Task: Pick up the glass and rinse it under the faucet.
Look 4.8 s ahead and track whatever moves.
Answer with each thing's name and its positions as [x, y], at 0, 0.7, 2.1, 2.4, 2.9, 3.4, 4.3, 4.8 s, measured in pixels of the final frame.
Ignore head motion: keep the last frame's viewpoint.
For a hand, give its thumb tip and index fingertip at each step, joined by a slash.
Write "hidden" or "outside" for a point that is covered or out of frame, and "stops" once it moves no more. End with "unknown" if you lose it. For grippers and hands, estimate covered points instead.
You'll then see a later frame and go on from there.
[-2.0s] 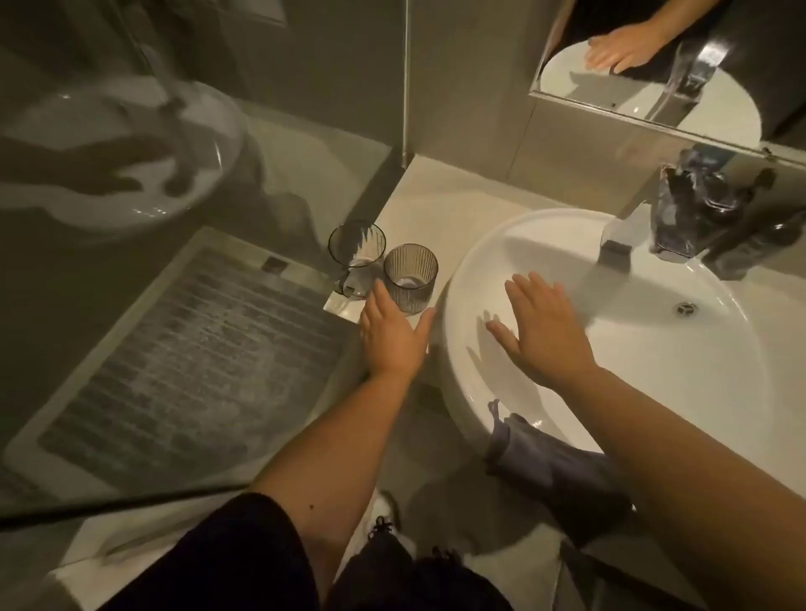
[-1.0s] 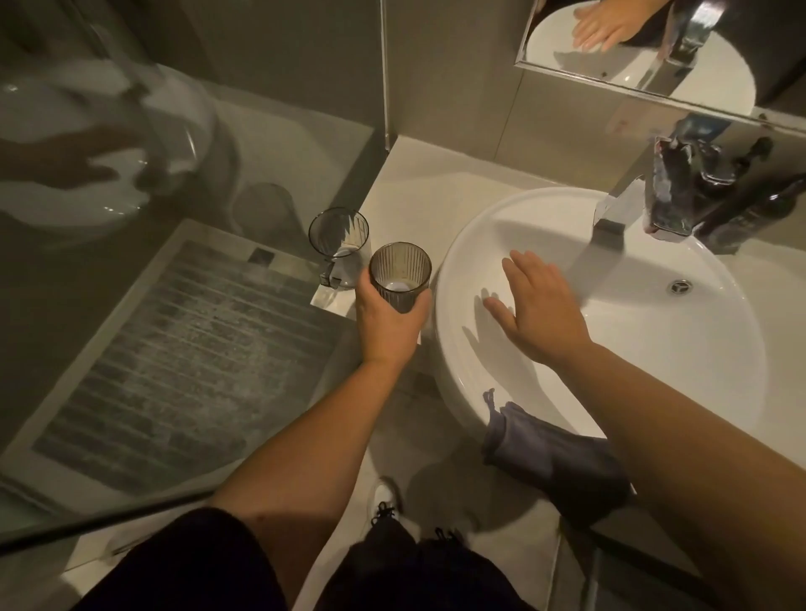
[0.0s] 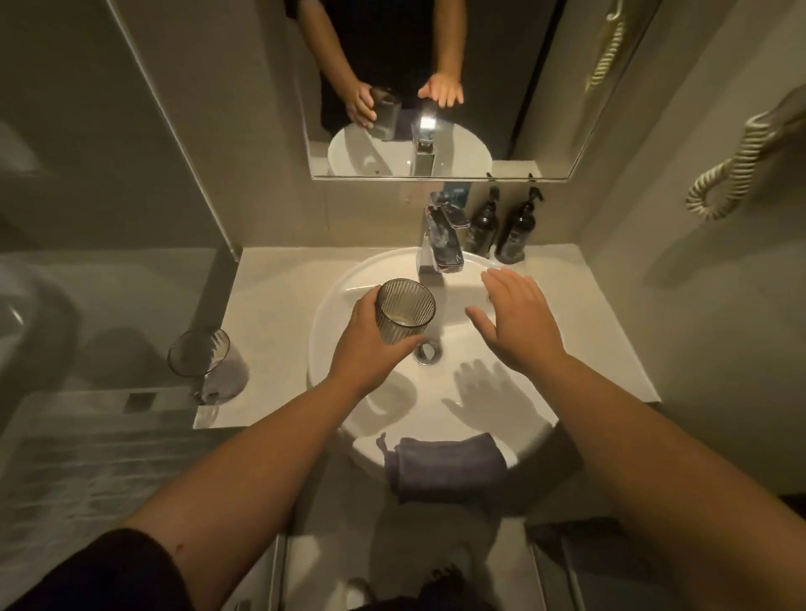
dark ribbed glass tumbler: [404, 311] [439, 294] [443, 295] [443, 295] [447, 301] [450, 303] [406, 297] [416, 303]
chrome faucet lever: [453, 215] [441, 204] stops
left hand: [428, 335]/[385, 287] [458, 313]/[418, 281] [460, 314]/[425, 279] [460, 314]/[426, 279] [455, 326]/[429, 281] [463, 324]/[432, 290] [392, 314]/[408, 288] [414, 283]/[413, 302]
right hand: [469, 307]/[484, 276] [440, 229]/[432, 201] [435, 205]/[425, 190] stops

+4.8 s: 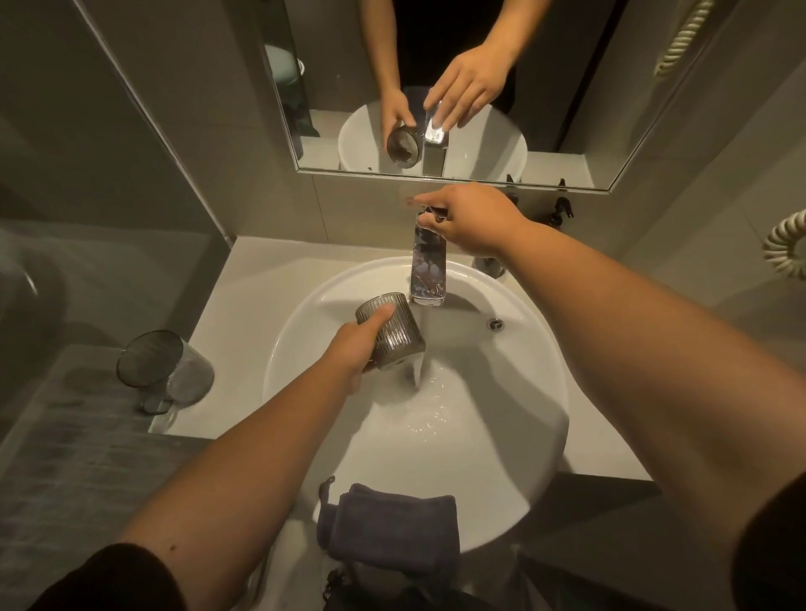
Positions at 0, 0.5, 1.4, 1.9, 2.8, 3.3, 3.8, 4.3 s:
dark ribbed glass tumbler: [392, 330] [416, 345] [415, 333] [406, 341] [412, 336] [414, 339] [397, 333] [409, 329]
left hand: [393, 307]/[393, 326] [405, 316]/[423, 334] [401, 319]/[427, 322] [395, 325]/[423, 331] [388, 305]/[426, 318] [397, 307]/[428, 317] [373, 307]/[413, 324] [384, 303]/[416, 314]
right hand: [419, 215]/[414, 195] [420, 216]/[418, 202] [421, 216]/[414, 201] [421, 213]/[413, 195] [421, 215]/[418, 203] [420, 214]/[414, 200] [421, 216]/[423, 211] [422, 215]/[425, 212]

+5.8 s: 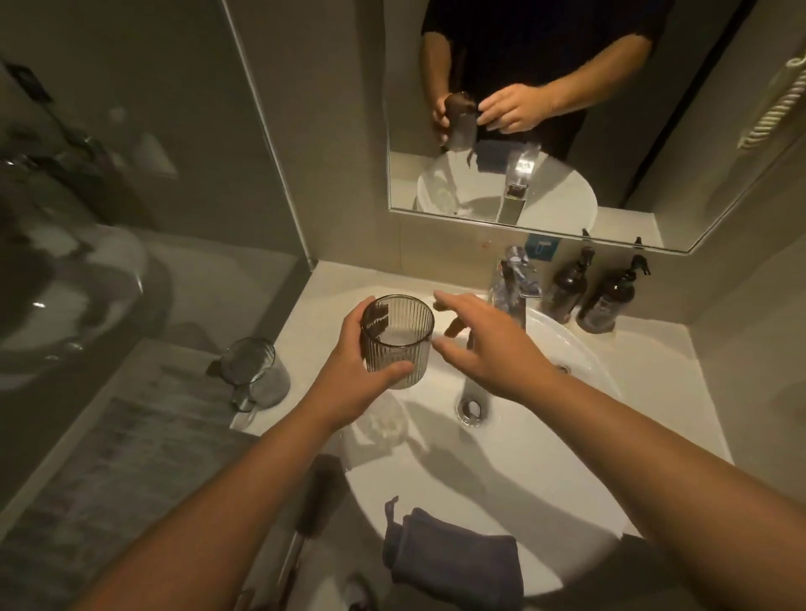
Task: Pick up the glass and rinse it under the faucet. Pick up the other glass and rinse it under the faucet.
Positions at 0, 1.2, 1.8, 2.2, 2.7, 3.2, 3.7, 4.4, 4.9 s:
dark ribbed glass tumbler: [397, 339] [326, 345] stops
clear glass mug with handle: [256, 373] [256, 373] [256, 373] [251, 371] [251, 357] [403, 329] [466, 360] [492, 363] [487, 356]
chrome faucet lever: [523, 275] [523, 275] [523, 275] [523, 275] [523, 275] [523, 275] [513, 261] stops
left hand: [411, 364]/[376, 297] [329, 365]/[304, 340] [291, 389]/[295, 394] [243, 388]/[240, 401] [231, 372]/[246, 387] [386, 340]/[386, 365] [448, 366]/[445, 389] [472, 376]/[482, 392] [463, 368]/[469, 386]
right hand: [431, 341]/[432, 291] [330, 363]/[340, 325] [353, 348]/[354, 331] [359, 377]/[359, 371] [381, 378]/[378, 369] [495, 307]/[494, 300] [523, 288]/[514, 267] [512, 256]/[511, 261] [516, 259]/[525, 270]

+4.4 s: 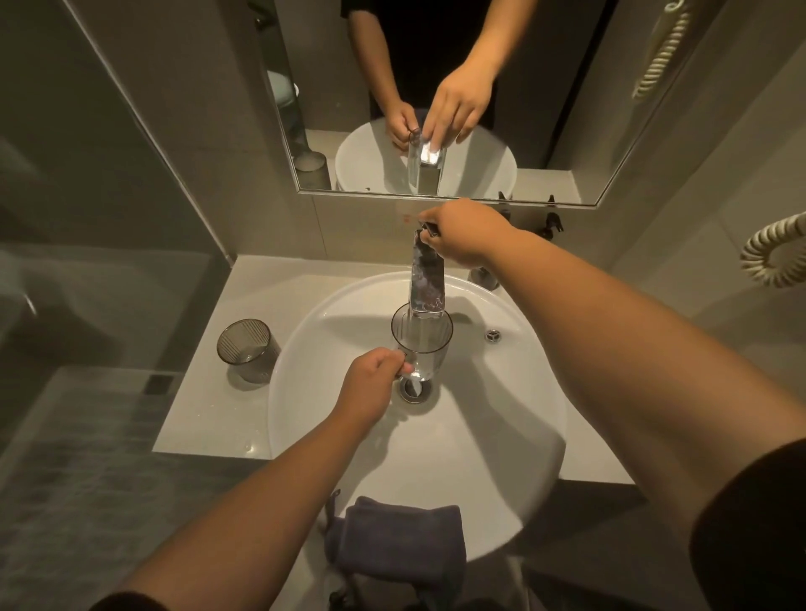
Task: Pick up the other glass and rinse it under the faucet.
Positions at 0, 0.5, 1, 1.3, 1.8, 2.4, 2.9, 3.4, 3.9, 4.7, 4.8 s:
clear glass mug with handle: [422, 340] [416, 334] [420, 344] [405, 338] [421, 337] [381, 344] [397, 356] [397, 362] [418, 363] [394, 359] [393, 358]
left hand: [402, 356]/[413, 371] [390, 349]/[399, 367] [396, 357]/[408, 375] [383, 354]/[398, 373] [396, 351]/[407, 370] [359, 395]/[360, 397] [374, 355]/[371, 377] [354, 347]/[361, 360] [378, 357]/[378, 367] [366, 355]/[360, 366] [366, 357]/[363, 368]
right hand: [426, 228]/[428, 233] [430, 231]/[441, 241] [427, 232]/[433, 239] [428, 232]/[435, 241] [430, 231]/[442, 241] stops

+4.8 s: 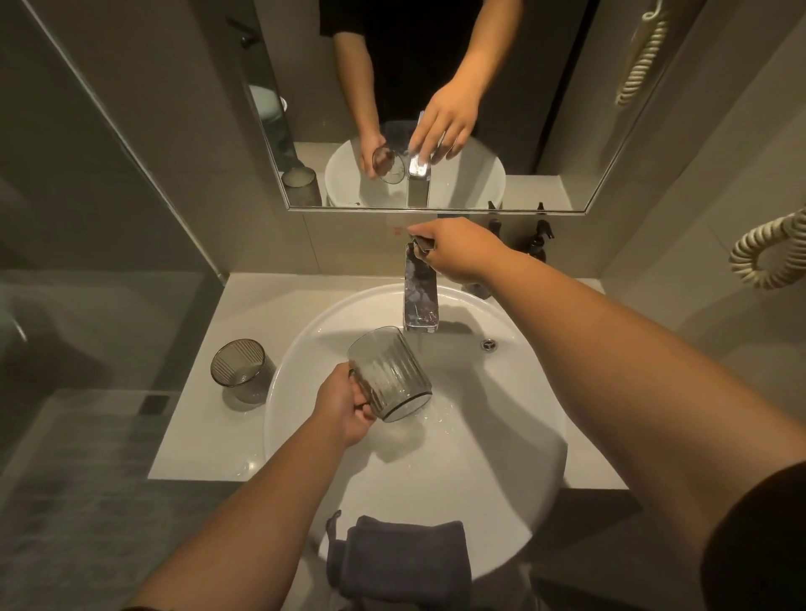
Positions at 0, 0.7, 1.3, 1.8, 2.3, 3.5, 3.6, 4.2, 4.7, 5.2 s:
clear glass mug with handle: [389, 373] [402, 362] [405, 376] [409, 380] [379, 363] [375, 363] [376, 362] [335, 377] [280, 405] [174, 439]
chrome faucet lever: [422, 244] [426, 241] [426, 241] [426, 241] [426, 241] [423, 248] [420, 248] [427, 263] stops
left hand: [362, 373]/[359, 385] [366, 351]/[383, 358] [370, 340]/[415, 351] [399, 347]/[416, 361] [349, 337]/[382, 350] [397, 369]/[348, 330] [396, 375]/[349, 327] [349, 408]/[303, 337] [283, 445]/[240, 353] [177, 475]/[146, 411]
right hand: [431, 250]/[434, 255] [423, 348]/[410, 357] [429, 364]/[419, 352] [429, 377]/[430, 353] [447, 366]/[439, 361] [422, 266]/[413, 237] [420, 268]/[414, 242] [404, 343]/[392, 302] [325, 374]/[310, 373] [205, 447]/[232, 452]

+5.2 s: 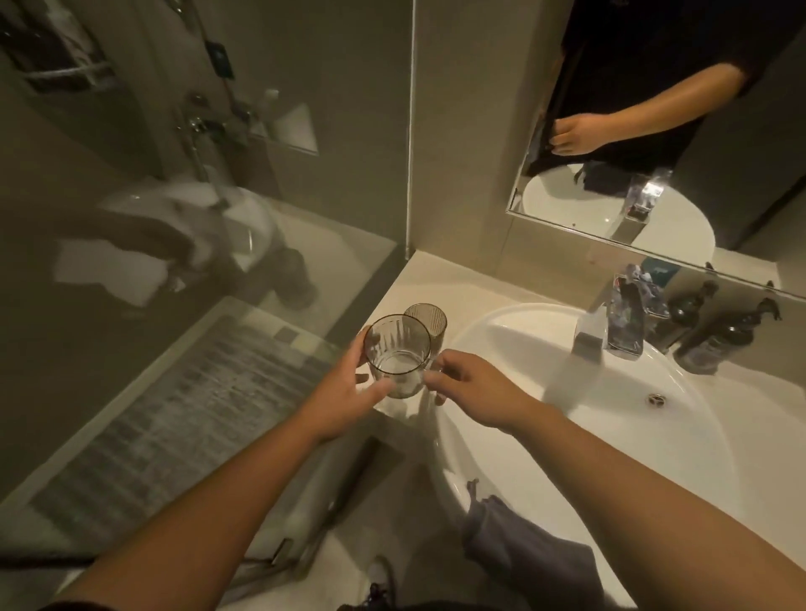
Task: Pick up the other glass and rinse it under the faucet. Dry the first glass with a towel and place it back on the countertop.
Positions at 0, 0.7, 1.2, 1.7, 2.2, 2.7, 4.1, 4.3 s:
clear glass mug with handle: [398, 355] [374, 359] [381, 359] [380, 379] [380, 379] [380, 379] [387, 351] [399, 360]
dark purple-gray towel: [529, 554] [529, 554] [529, 554] [543, 561] [529, 556] [518, 522] [480, 324] [479, 311]
left hand: [398, 381]/[380, 326] [366, 381]/[357, 337] [395, 366]/[387, 327] [526, 602]/[529, 530] [510, 554]/[519, 538] [501, 546]/[488, 531] [401, 369]/[401, 388] [380, 375]/[390, 389]
right hand: [422, 370]/[433, 385] [396, 364]/[405, 383] [471, 396]/[474, 395] outside/[571, 557] [561, 603]/[559, 583] [551, 568]/[544, 532] [504, 313]/[493, 310] [506, 303]/[494, 299]

